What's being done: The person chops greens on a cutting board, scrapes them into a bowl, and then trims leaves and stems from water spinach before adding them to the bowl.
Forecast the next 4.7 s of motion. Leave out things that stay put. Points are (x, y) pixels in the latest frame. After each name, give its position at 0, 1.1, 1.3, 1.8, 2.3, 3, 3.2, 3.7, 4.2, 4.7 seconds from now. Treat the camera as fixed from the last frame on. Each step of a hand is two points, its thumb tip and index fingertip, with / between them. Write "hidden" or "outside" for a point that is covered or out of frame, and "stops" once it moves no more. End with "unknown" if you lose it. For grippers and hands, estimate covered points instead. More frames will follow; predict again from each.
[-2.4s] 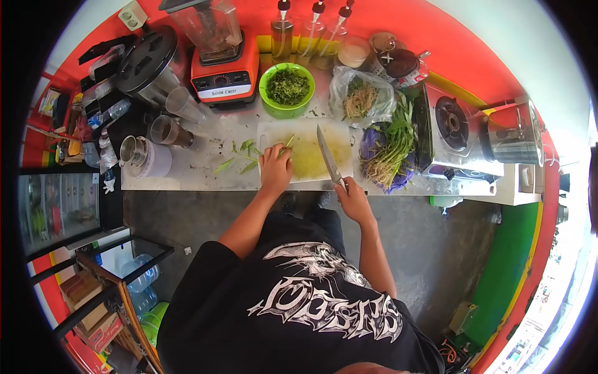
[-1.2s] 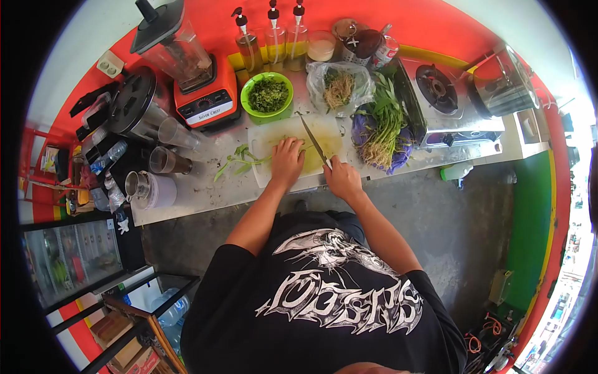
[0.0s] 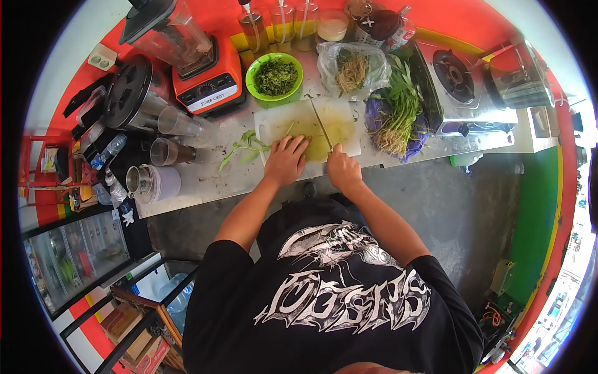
kitchen knife: (325, 133) (321, 131) (320, 129) (317, 132) (315, 129) (312, 129) (311, 131) (311, 133) (313, 135) (309, 131)
right hand: (331, 154)/(338, 154) (324, 153)/(333, 152) (322, 148)/(332, 145) (320, 154)/(330, 154) (317, 149)/(326, 147) (318, 152)/(323, 144) (316, 155)/(322, 149) (313, 154)/(323, 153) (319, 158)/(327, 155) (312, 150)/(322, 147)

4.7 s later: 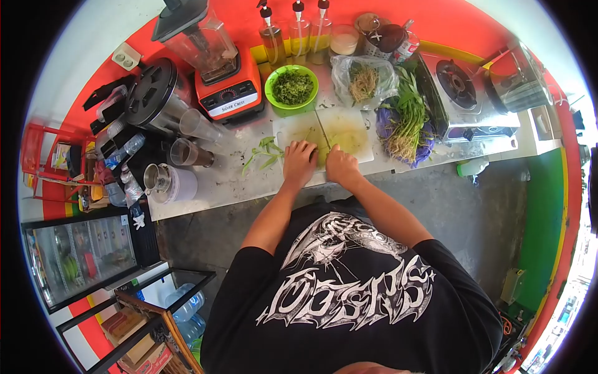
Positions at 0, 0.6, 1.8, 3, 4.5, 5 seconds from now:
kitchen knife: (325, 137) (324, 143) (319, 143) (342, 140) (337, 143) (336, 144)
left hand: (317, 151)/(315, 147) (316, 151)/(315, 146) (315, 151)/(315, 149) (337, 146)/(335, 143) stops
right hand: (328, 156)/(337, 153) (327, 163)/(336, 162) (327, 167)/(331, 161) (347, 162)/(355, 161) (343, 167)/(351, 163) (344, 168)/(350, 163)

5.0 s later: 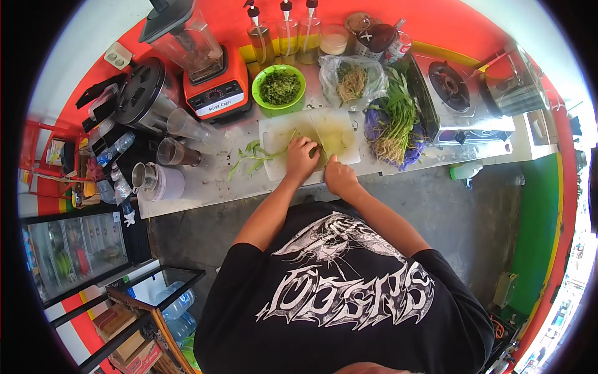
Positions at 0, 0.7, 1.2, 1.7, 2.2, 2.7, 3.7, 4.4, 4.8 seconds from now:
kitchen knife: (321, 145) (321, 143) (320, 146) (318, 143) (317, 141) (318, 145) (331, 147) (341, 132) (325, 126)
leafy water spinach stalk: (268, 156) (268, 156) (268, 156) (268, 156) (268, 156) (268, 156) (262, 154) (297, 112) (299, 113)
left hand: (318, 148)/(317, 144) (315, 151)/(314, 145) (316, 149)/(314, 145) (315, 148)/(314, 146) (315, 150)/(313, 147) (314, 150)/(311, 144) (286, 147)/(284, 137) (285, 135)/(289, 136) (303, 141)/(298, 131)
right hand: (330, 170)/(336, 164) (326, 163)/(335, 159) (328, 170)/(335, 166) (325, 169)/(332, 165) (324, 166)/(331, 160) (323, 169)/(332, 167) (336, 167)/(345, 167) (345, 155)/(351, 156) (343, 155)/(348, 156)

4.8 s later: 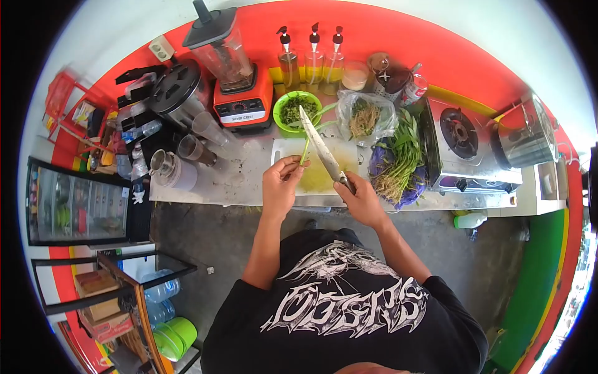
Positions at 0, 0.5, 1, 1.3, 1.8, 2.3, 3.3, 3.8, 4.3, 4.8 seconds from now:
kitchen knife: (325, 154) (305, 155) (306, 154) (295, 145) (334, 151) (311, 162) (300, 132) (295, 140) (316, 155) (311, 162)
leafy water spinach stalk: (308, 139) (311, 151) (313, 148) (301, 137) (283, 145) (272, 140) (297, 136) (289, 141) (279, 139) (260, 127)
left hand: (303, 164)/(301, 155) (316, 177)/(312, 168) (316, 172)/(312, 163) (309, 163)/(308, 154) (294, 163)/(291, 149) (279, 156)/(282, 146) (298, 157)/(304, 151) (298, 161)/(301, 154) (285, 160)/(282, 155) (260, 130)/(263, 125)
right hand: (336, 182)/(341, 184) (332, 180)/(318, 166) (327, 186)/(319, 165) (315, 180)/(314, 157) (339, 169)/(342, 162) (317, 175)/(321, 168) (312, 159)/(309, 147) (303, 156)/(297, 143) (316, 161)/(314, 156) (316, 160)/(317, 172)

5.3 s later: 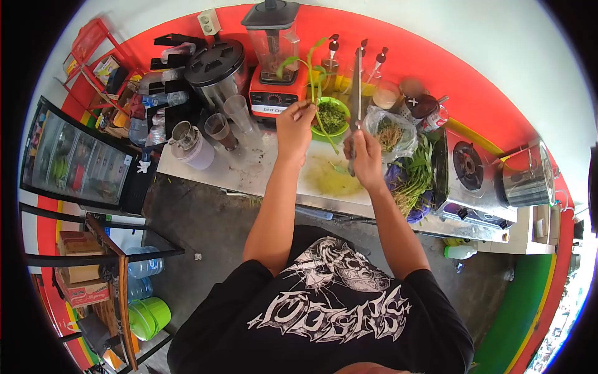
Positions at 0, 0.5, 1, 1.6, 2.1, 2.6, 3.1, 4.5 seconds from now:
kitchen knife: (356, 108) (343, 125) (317, 104) (323, 110) (328, 107) (328, 105) (343, 167) (325, 115)
leafy water spinach stalk: (313, 95) (302, 92) (333, 104) (328, 96) (334, 99) (320, 102) (306, 112) (337, 120)
left hand: (313, 103)/(315, 100) (304, 107)/(305, 106) (328, 116)/(328, 109) (322, 115)/(317, 109) (327, 117)/(322, 114) (314, 112)/(314, 104) (304, 119)/(307, 112) (336, 135)/(336, 128)
right hand: (360, 128)/(348, 121) (349, 137)/(332, 115) (333, 138)/(334, 111) (332, 138)/(329, 110) (336, 138)/(334, 114) (337, 140)/(339, 118) (342, 162)/(341, 159) (337, 147)/(345, 118)

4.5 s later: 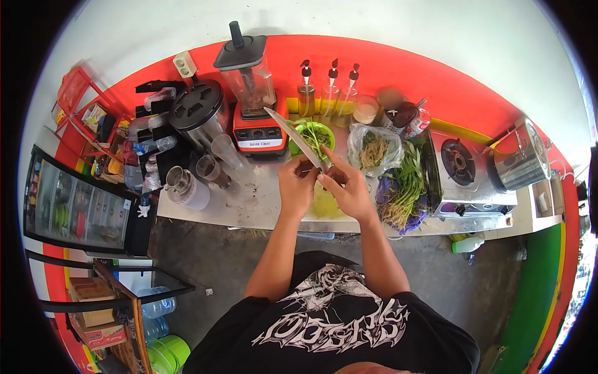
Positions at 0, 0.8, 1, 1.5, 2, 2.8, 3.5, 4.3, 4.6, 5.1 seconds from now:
kitchen knife: (305, 148) (315, 146) (314, 144) (325, 134) (329, 178) (314, 148) (316, 145) (334, 142) (332, 142) (313, 153)
leafy water spinach stalk: (318, 150) (320, 155) (319, 154) (320, 159) (307, 157) (315, 171) (324, 168) (328, 166) (333, 164) (328, 164)
left hand: (319, 164)/(318, 157) (321, 162)/(320, 158) (321, 162)/(320, 158) (321, 161)/(320, 156) (312, 157)/(313, 151) (315, 159)/(320, 157) (324, 163)/(325, 165) (329, 161)/(327, 158) (333, 159)/(333, 154) (327, 159)/(330, 154)
right hand: (321, 176)/(325, 146) (324, 173)/(322, 149) (325, 172)/(322, 150) (331, 165)/(335, 145) (331, 190)/(335, 183) (330, 172)/(330, 152) (327, 171)/(331, 149) (336, 160)/(335, 144) (338, 162)/(336, 144) (330, 180)/(334, 151)

